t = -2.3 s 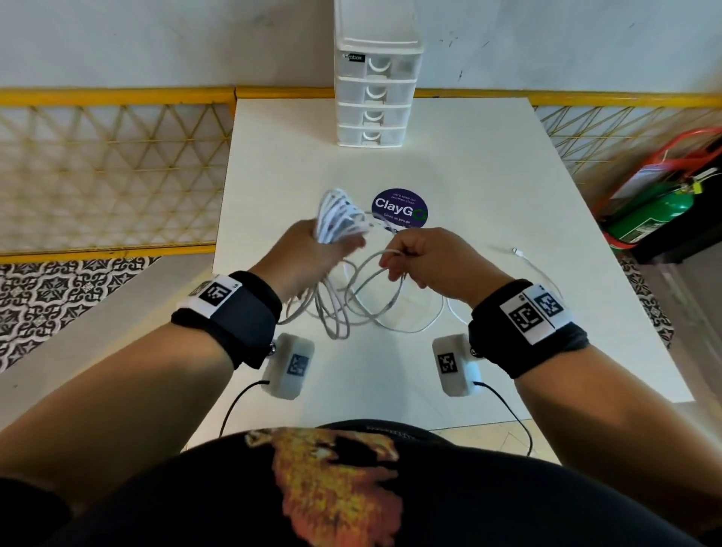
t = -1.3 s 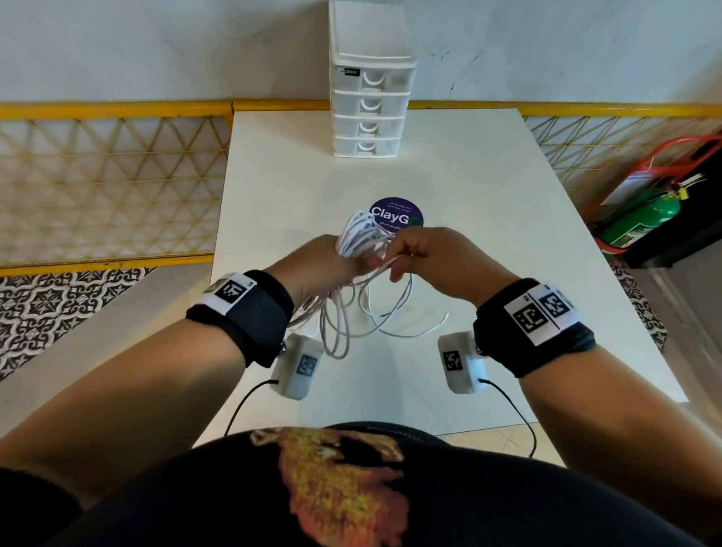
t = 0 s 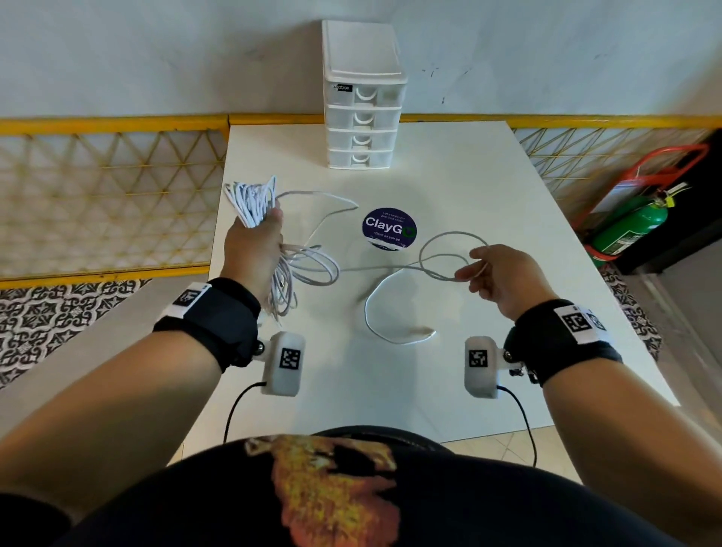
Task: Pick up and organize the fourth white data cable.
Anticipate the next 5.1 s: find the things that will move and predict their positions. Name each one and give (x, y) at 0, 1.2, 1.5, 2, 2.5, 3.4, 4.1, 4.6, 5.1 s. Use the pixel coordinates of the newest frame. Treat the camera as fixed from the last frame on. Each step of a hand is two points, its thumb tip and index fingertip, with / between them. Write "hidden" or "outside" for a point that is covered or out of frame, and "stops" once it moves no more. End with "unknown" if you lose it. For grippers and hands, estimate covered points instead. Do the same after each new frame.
bundle of white data cables: (269, 242) (329, 253) (307, 253) (289, 243) (270, 242) (298, 229) (268, 239) (328, 158) (258, 132)
left hand: (276, 207)/(282, 221) (352, 243)/(336, 255) (326, 239)/(305, 254) (313, 223)/(297, 248) (298, 218)/(281, 243) (313, 208)/(312, 217) (288, 208)/(286, 215) (323, 89)/(341, 108) (203, 55)/(224, 76)
right hand: (479, 254)/(472, 256) (435, 212)/(445, 218) (466, 251)/(471, 239) (426, 267)/(427, 268) (463, 243)/(472, 249) (427, 238)/(427, 233) (500, 234)/(514, 208) (363, 260)/(354, 152) (455, 284)/(455, 273)

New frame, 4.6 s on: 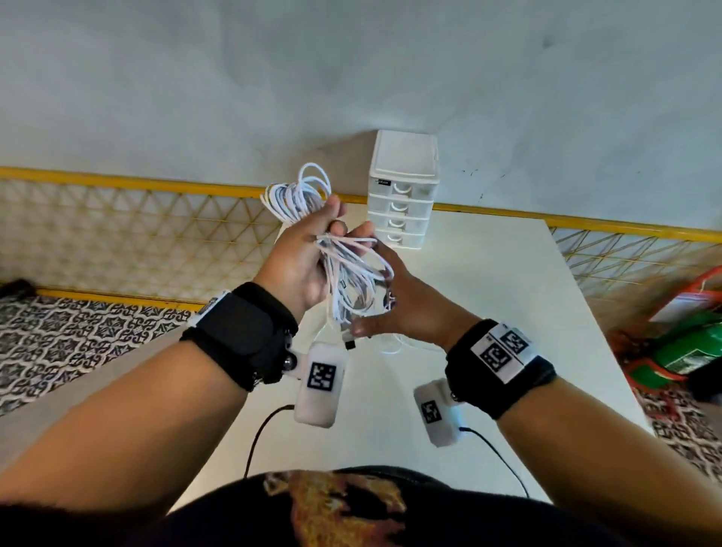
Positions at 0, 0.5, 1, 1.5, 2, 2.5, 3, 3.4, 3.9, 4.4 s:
bundle of white data cables: (333, 246) (284, 222) (361, 236) (309, 245) (375, 312) (304, 255) (428, 332) (370, 266) (398, 289) (410, 281)
left hand: (337, 197)/(346, 212) (256, 170)/(263, 186) (372, 163)/(392, 191) (330, 231)/(289, 206) (415, 279)/(403, 291) (282, 201)/(280, 213) (466, 294)/(446, 286) (380, 226)/(390, 222) (414, 242)/(384, 247) (417, 246)/(430, 258)
right hand: (346, 332)/(362, 241) (443, 369)/(444, 360) (392, 331)/(370, 252) (406, 338)/(382, 342) (417, 249)/(444, 235) (430, 355)/(420, 359) (444, 256)/(456, 264) (440, 306)/(447, 311) (460, 331)/(448, 335) (405, 272)/(398, 231)

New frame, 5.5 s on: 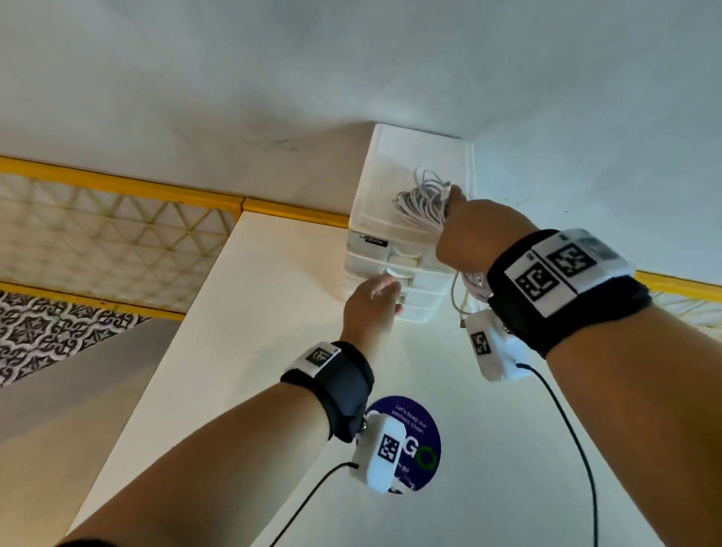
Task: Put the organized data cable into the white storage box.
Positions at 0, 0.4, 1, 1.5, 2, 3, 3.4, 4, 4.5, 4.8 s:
bundle of white data cables: (447, 220) (449, 223) (454, 229) (410, 334) (380, 326) (384, 336) (388, 333) (387, 331) (390, 328) (392, 310)
translucent white plastic drawer: (396, 272) (399, 274) (389, 353) (379, 359) (363, 356) (391, 357) (395, 354) (393, 352) (395, 353) (394, 332)
left hand: (391, 281)/(393, 275) (398, 281)/(402, 287) (381, 432)/(392, 434) (378, 436)/(389, 441) (366, 432)/(376, 435) (361, 427)/(403, 362) (375, 422)/(368, 314) (364, 428)/(387, 332) (384, 352)/(385, 336) (383, 419)/(381, 309)
right hand: (460, 234)/(458, 180) (463, 236)/(458, 200) (460, 245)/(455, 213) (403, 342)/(421, 308) (360, 311)/(415, 267) (379, 452)/(408, 360) (382, 438)/(414, 361) (372, 441)/(391, 332) (378, 435)/(393, 333) (381, 406)/(395, 298)

